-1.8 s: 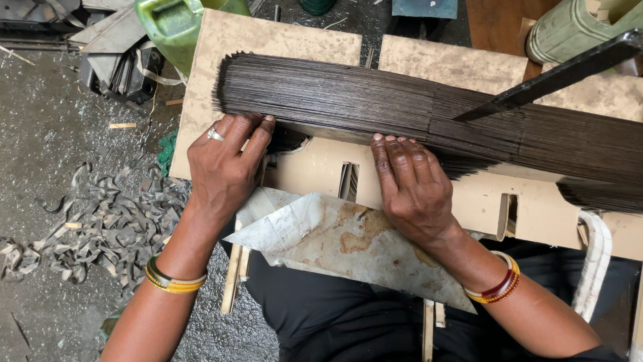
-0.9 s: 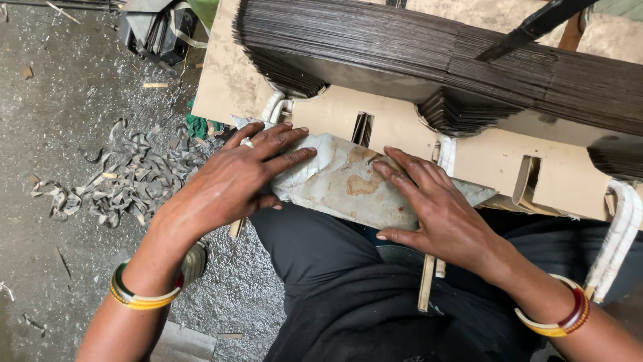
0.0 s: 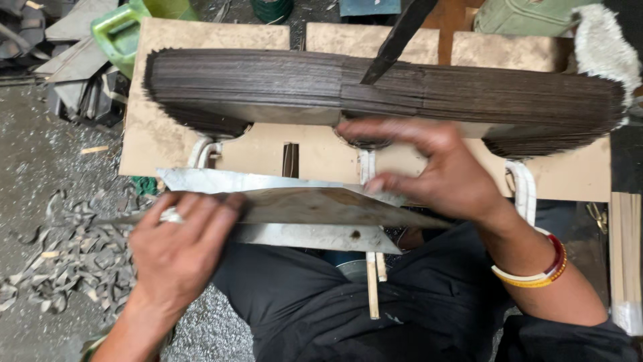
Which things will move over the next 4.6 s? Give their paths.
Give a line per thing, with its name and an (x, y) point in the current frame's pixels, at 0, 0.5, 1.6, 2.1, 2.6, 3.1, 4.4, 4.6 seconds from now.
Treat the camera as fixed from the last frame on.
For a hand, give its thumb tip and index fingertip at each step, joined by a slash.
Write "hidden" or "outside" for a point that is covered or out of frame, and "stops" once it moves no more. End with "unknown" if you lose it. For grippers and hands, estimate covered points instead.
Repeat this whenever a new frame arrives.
large rust-stained steel sheet: (291, 206) (152, 52) (163, 56) (182, 89) outside (518, 80) (485, 128) (482, 128)
long black metal blade tool: (400, 38) (447, 8) (462, 106) (486, 109) (456, 159) (461, 160) outside outside
left hand: (232, 207)/(235, 192) (166, 147)/(148, 125) (163, 134)/(152, 114) (195, 149)/(190, 144) (231, 88)/(220, 63) (436, 104)/(462, 78) (421, 129)/(474, 112) (422, 130)/(475, 113)
right hand: (366, 193)/(349, 129) (431, 28)/(429, 18) (433, 105)/(436, 94) (451, 117)/(455, 108) (444, 145)/(444, 144) (442, 147)/(441, 146) outside outside

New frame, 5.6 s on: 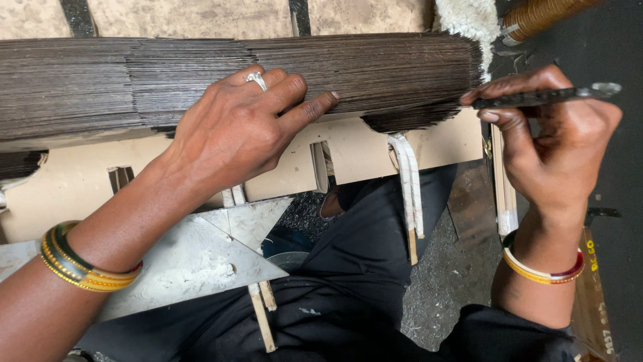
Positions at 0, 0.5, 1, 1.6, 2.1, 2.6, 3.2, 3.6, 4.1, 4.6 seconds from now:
long black metal blade tool: (543, 98) (537, 140) (520, 154) (530, 156) (534, 155) (540, 157) (541, 159) (541, 157) (539, 155) (534, 151)
left hand: (287, 116)/(328, 96) (332, 119)/(354, 100) (340, 119)/(356, 106) (340, 124)/(359, 108) (346, 122)/(362, 109) (345, 118)/(365, 105) (351, 125)/(368, 114) (351, 120)/(375, 107) (356, 117)/(374, 108) (354, 109)/(375, 103)
right hand: (501, 93)/(495, 99) (483, 113)/(483, 122) (482, 127)/(477, 140) (481, 130)/(477, 142) (484, 129)/(480, 142) (490, 134)/(481, 144) stops

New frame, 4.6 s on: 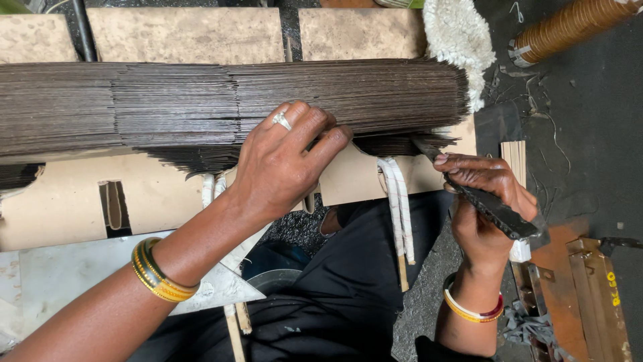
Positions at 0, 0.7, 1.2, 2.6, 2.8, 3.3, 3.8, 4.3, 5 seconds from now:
long black metal blade tool: (478, 196) (536, 157) (437, 66) (391, 80) (391, 80) (391, 80) (391, 80) (391, 80) hidden
plain grey steel sheet: hidden hidden hidden hidden hidden hidden hidden (71, 305) (86, 298)
left hand: (324, 136)/(343, 131) (338, 147)/(348, 143) (324, 143)/(331, 131) (322, 141)/(318, 131) (325, 141)/(321, 134) (331, 143)/(319, 150) (285, 131)/(285, 121) (144, 200)/(151, 148) (43, 356)/outside
right hand: (463, 167)/(458, 177) (484, 135)/(485, 143) (440, 69)/(449, 63) (412, 126)/(410, 131) (414, 123)/(410, 130) (410, 126)/(405, 127) (412, 144)/(402, 131) (397, 139)/(385, 128) (174, 341)/(112, 258)

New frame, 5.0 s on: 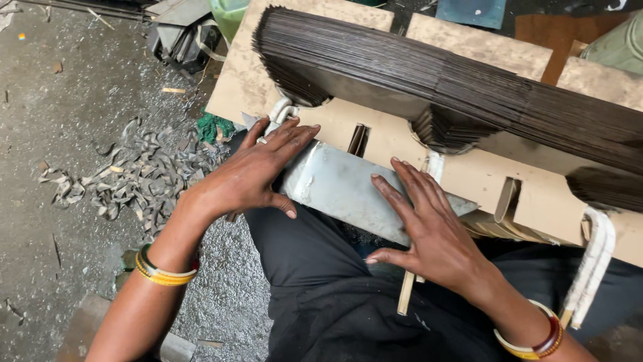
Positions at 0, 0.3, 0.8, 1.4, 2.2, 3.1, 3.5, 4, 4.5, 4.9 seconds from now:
plain grey steel sheet: (362, 193) (351, 189) (362, 191) (355, 192) (352, 191) (353, 193) (352, 191) (350, 191) (348, 193) (349, 198)
left hand: (294, 220)/(316, 124) (289, 215)/(307, 125) (288, 214)/(311, 125) (289, 208)/(312, 129) (298, 209)/(318, 138) (300, 205)/(319, 133) (300, 206)/(318, 134) (299, 209)/(316, 133) (298, 209)/(314, 136) (296, 215)/(311, 141)
right hand: (370, 263)/(378, 177) (354, 236)/(367, 163) (367, 235)/(381, 159) (370, 229)/(384, 157) (372, 229)/(385, 160) (369, 231)/(379, 164) (366, 234)/(372, 171) (365, 233)/(372, 172) (365, 232)/(372, 172) (362, 237)/(365, 177)

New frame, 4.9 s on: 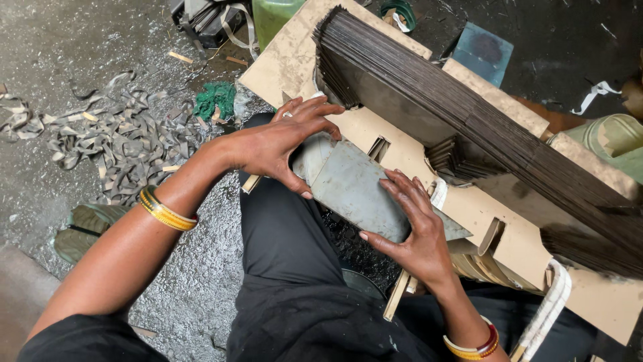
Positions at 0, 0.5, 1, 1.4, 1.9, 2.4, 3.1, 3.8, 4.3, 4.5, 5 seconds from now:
plain grey steel sheet: (366, 196) (389, 210) (520, 273) (564, 284) outside outside (636, 240) (591, 227) (566, 220) (564, 219) hidden
left hand: (307, 202)/(340, 136) (325, 228)/(373, 157) (451, 273)/(508, 224) (529, 290)/(558, 237) (538, 242)/(570, 206) (512, 232)/(557, 202) (527, 200)/(567, 170) (520, 189)/(549, 179) (501, 199)/(524, 184) (496, 201)/(519, 186) (503, 207)/(513, 194)
right hand: (362, 239)/(381, 182) (384, 260)/(404, 201) (494, 327)/(522, 270) (545, 330)/(578, 306) outside outside outside (596, 228)/(603, 226) (580, 243)/(579, 220) (574, 240)/(576, 219) (573, 239)/(574, 223)

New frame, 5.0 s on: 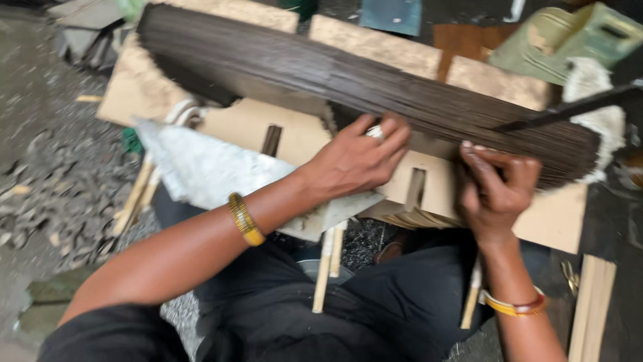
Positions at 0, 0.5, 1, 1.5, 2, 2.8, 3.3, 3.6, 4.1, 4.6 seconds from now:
steel sheet with brown speckled patch: (246, 186) (264, 201) (268, 200) (273, 202) (295, 211) outside (118, 96) (120, 91) stops
pale silver steel sheet: hidden hidden hidden hidden hidden (245, 191) (245, 191) (245, 191) (219, 184) (217, 184)
left hand: (390, 156)/(397, 140) (239, 247)/(282, 146) (252, 240)/(276, 153) (261, 248)/(282, 160) (312, 253)/(316, 169) outside outside/(103, 2) (237, 184)/(240, 103) (261, 242)/(289, 162) (263, 241)/(286, 162)
right hand: (474, 164)/(466, 149) (351, 223)/(343, 193) (330, 225)/(329, 185) (329, 226)/(332, 191) (323, 231)/(329, 191) (325, 229)/(334, 189) (343, 227)/(333, 193) (363, 242)/(344, 196) (367, 246)/(348, 199) (366, 239)/(350, 200)

